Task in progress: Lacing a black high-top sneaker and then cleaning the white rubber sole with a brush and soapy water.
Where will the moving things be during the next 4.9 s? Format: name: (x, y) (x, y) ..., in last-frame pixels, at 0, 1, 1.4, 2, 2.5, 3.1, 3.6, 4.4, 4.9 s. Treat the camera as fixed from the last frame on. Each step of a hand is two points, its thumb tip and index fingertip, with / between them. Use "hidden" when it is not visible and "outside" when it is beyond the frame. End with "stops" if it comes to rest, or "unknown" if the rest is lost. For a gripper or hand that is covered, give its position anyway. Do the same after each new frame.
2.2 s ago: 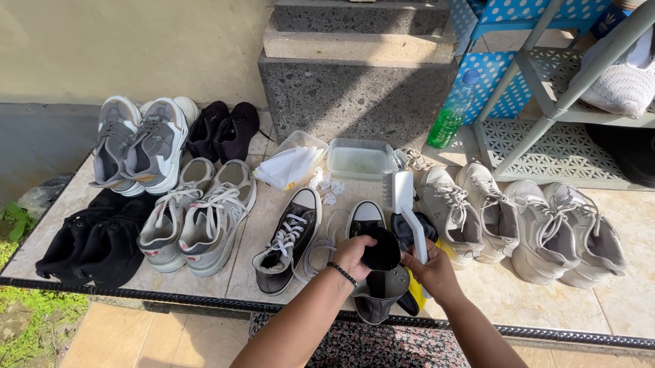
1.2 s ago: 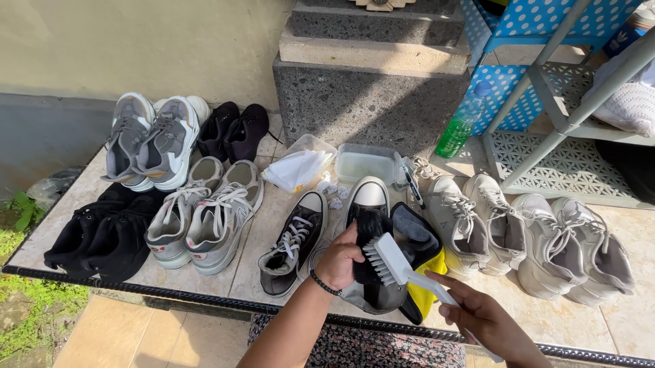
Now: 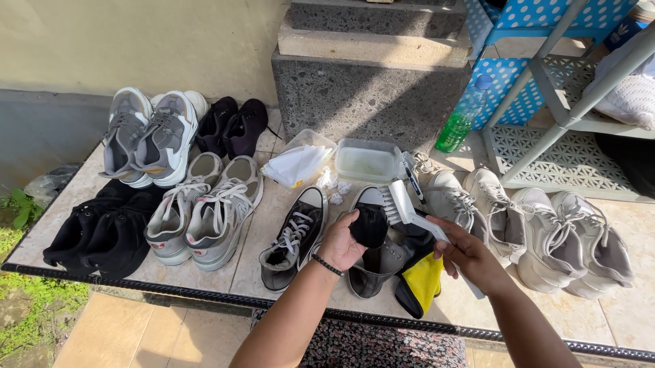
white scrub brush: (425, 225) (400, 243) (393, 249) (404, 243) (401, 241) (437, 217) (429, 232) (381, 253) (397, 230)
unlaced black high-top sneaker: (372, 242) (368, 245) (370, 243) (370, 245) (370, 244) (369, 229) (363, 237) (363, 240) (364, 244)
left hand: (359, 207)/(370, 209) (325, 201)/(365, 205) (323, 199)/(364, 201) (319, 203)/(364, 205) (320, 204)/(365, 204) (422, 271)/(390, 238) (353, 240)/(349, 243) (344, 230)/(342, 216) (337, 238)/(340, 228)
right hand: (443, 245)/(429, 221) (425, 258)/(404, 239) (410, 262)/(391, 245) (421, 260)/(403, 239) (418, 255)/(401, 237) (455, 231)/(440, 235) (446, 237)/(430, 242) (388, 259)/(388, 253) (401, 232)/(401, 224)

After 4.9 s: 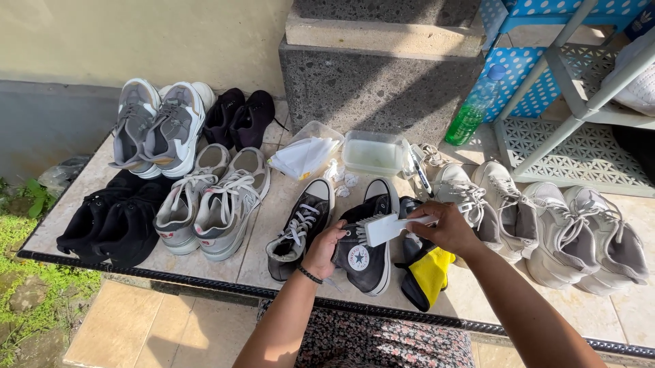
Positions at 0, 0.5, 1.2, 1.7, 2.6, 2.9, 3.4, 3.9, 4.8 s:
white scrub brush: (404, 224) (411, 225) (426, 208) (404, 212) (419, 227) (404, 275) (410, 262) (413, 289) (443, 224)
unlaced black high-top sneaker: (370, 237) (373, 243) (375, 236) (368, 236) (371, 235) (349, 221) (348, 216) (348, 214) (392, 254)
left hand: (344, 231)/(347, 222) (368, 255)/(366, 264) (354, 210)/(351, 208) (359, 187)/(371, 190) (351, 201)/(351, 187) (325, 191)/(333, 182) (323, 186)/(330, 177) (323, 184)/(343, 177) (375, 223)/(394, 227)
right hand: (409, 226)/(408, 218) (394, 232)/(410, 241) (400, 231)/(417, 226) (423, 221)/(409, 213) (435, 240)/(424, 224) (419, 277)/(405, 270) (425, 266)/(410, 256) (426, 289)/(408, 282) (406, 261)/(434, 251)

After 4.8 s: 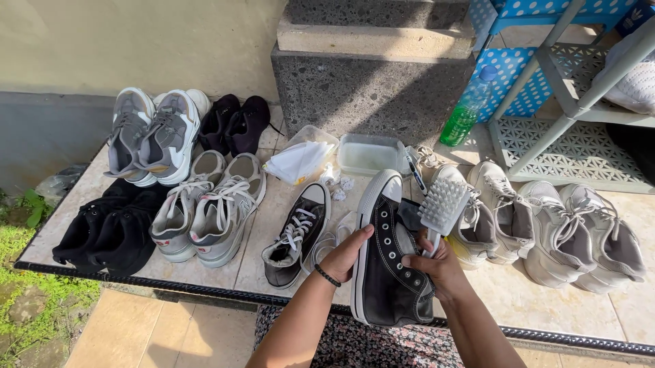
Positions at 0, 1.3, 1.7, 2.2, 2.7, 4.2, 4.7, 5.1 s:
white scrub brush: (438, 225) (399, 251) (426, 236) (428, 240) (416, 257) (404, 290) (441, 258) (448, 265)
unlaced black high-top sneaker: (389, 256) (378, 230) (386, 231) (383, 231) (370, 223) (362, 213) (385, 231) (389, 221)
left hand: (371, 225)/(390, 229) (364, 220)/(355, 190) (372, 219)/(364, 188) (364, 216)/(360, 188) (350, 208)/(348, 183) (338, 193)/(334, 172) (372, 225)/(378, 213) (381, 217)/(357, 186)
right hand: (403, 263)/(430, 252) (408, 258)/(398, 238) (436, 243)/(429, 221) (439, 248)/(430, 228) (427, 264)/(414, 244) (416, 297)/(402, 283) (418, 271)/(431, 278) (432, 275)/(432, 277)

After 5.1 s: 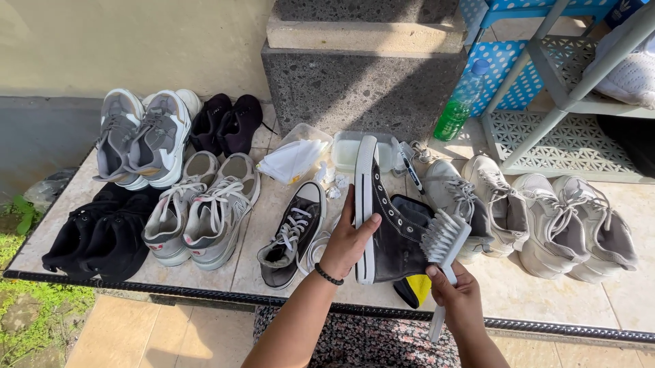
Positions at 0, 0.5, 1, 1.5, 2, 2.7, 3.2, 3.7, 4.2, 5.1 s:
white scrub brush: (444, 261) (432, 261) (419, 256) (414, 254) (435, 246) (405, 262) (420, 258) (422, 248) (406, 252) (412, 260)
unlaced black high-top sneaker: (384, 219) (374, 210) (370, 203) (375, 201) (367, 205) (362, 194) (362, 197) (360, 198) (363, 202) (357, 200)
left hand: (376, 215)/(351, 184) (371, 211)/(355, 178) (371, 216)/(352, 181) (376, 222)/(357, 188) (362, 218)/(343, 188) (361, 219)/(341, 186) (359, 220)/(341, 189) (359, 222)/(340, 192) (361, 218)/(343, 189) (338, 204)/(322, 181)
right hand: (429, 271)/(429, 273) (438, 273)/(435, 277) (423, 267)/(422, 272) (419, 262)/(419, 268) (440, 255)/(432, 250) (417, 274)/(405, 261) (429, 273)/(419, 256) (429, 265)/(420, 247) (420, 270)/(406, 250) (425, 277)/(413, 261)

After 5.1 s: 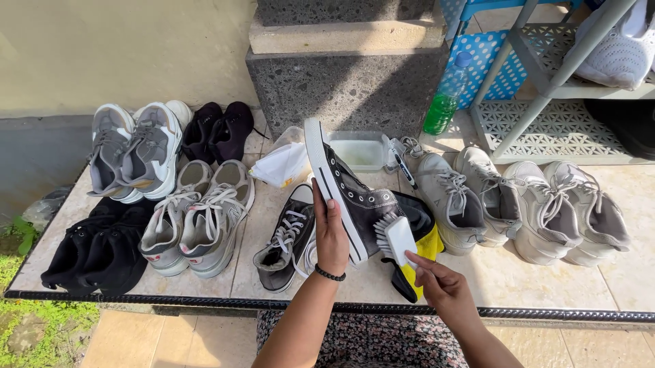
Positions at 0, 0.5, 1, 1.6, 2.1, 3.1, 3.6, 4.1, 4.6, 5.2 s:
white scrub brush: (406, 255) (428, 237) (427, 250) (426, 245) (466, 221) (450, 213) (400, 262) (428, 235) (408, 237) (408, 227)
unlaced black high-top sneaker: (348, 198) (359, 195) (353, 200) (347, 198) (357, 207) (378, 235) (366, 238) (362, 232) (368, 267) (363, 266)
left hand: (329, 203)/(313, 181) (353, 219)/(335, 187) (333, 204)/(320, 182) (312, 195)/(312, 181) (323, 201)/(353, 188) (353, 221)/(384, 221) (364, 234)/(362, 229) (350, 241)/(348, 240) (348, 227)/(349, 240) (342, 207)/(338, 240)
right hand: (420, 271)/(408, 255) (437, 249)/(426, 235) (434, 264)/(433, 242) (432, 262)/(430, 248) (472, 238)/(467, 225) (455, 225)/(453, 218) (406, 252)/(389, 256) (436, 242)/(430, 236) (407, 244)/(407, 228) (401, 231)/(404, 218)

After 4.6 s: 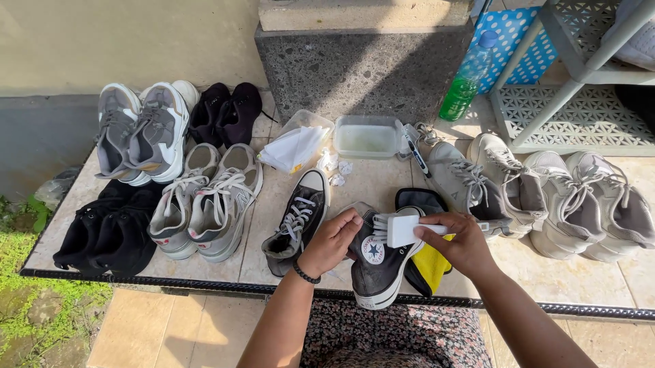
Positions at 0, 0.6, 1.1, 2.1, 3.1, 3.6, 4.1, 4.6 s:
white scrub brush: (422, 229) (422, 218) (420, 221) (446, 228) (425, 248) (444, 222) (449, 212) (425, 212)
unlaced black high-top sneaker: (379, 258) (375, 257) (370, 259) (381, 231) (391, 241) (380, 236) (371, 243) (367, 243)
left hand: (360, 216)/(360, 230) (354, 197)/(349, 230) (344, 197)/(347, 230) (367, 280)/(368, 259) (400, 189)/(384, 219) (378, 188)/(390, 200) (358, 196)/(370, 196) (348, 195)/(364, 203)
right hand: (421, 236)/(420, 219) (415, 222)/(418, 208) (415, 227)/(418, 214) (456, 238)/(450, 232) (420, 251)/(420, 235) (439, 225)/(441, 214) (444, 214)/(446, 204) (419, 217)/(424, 206)

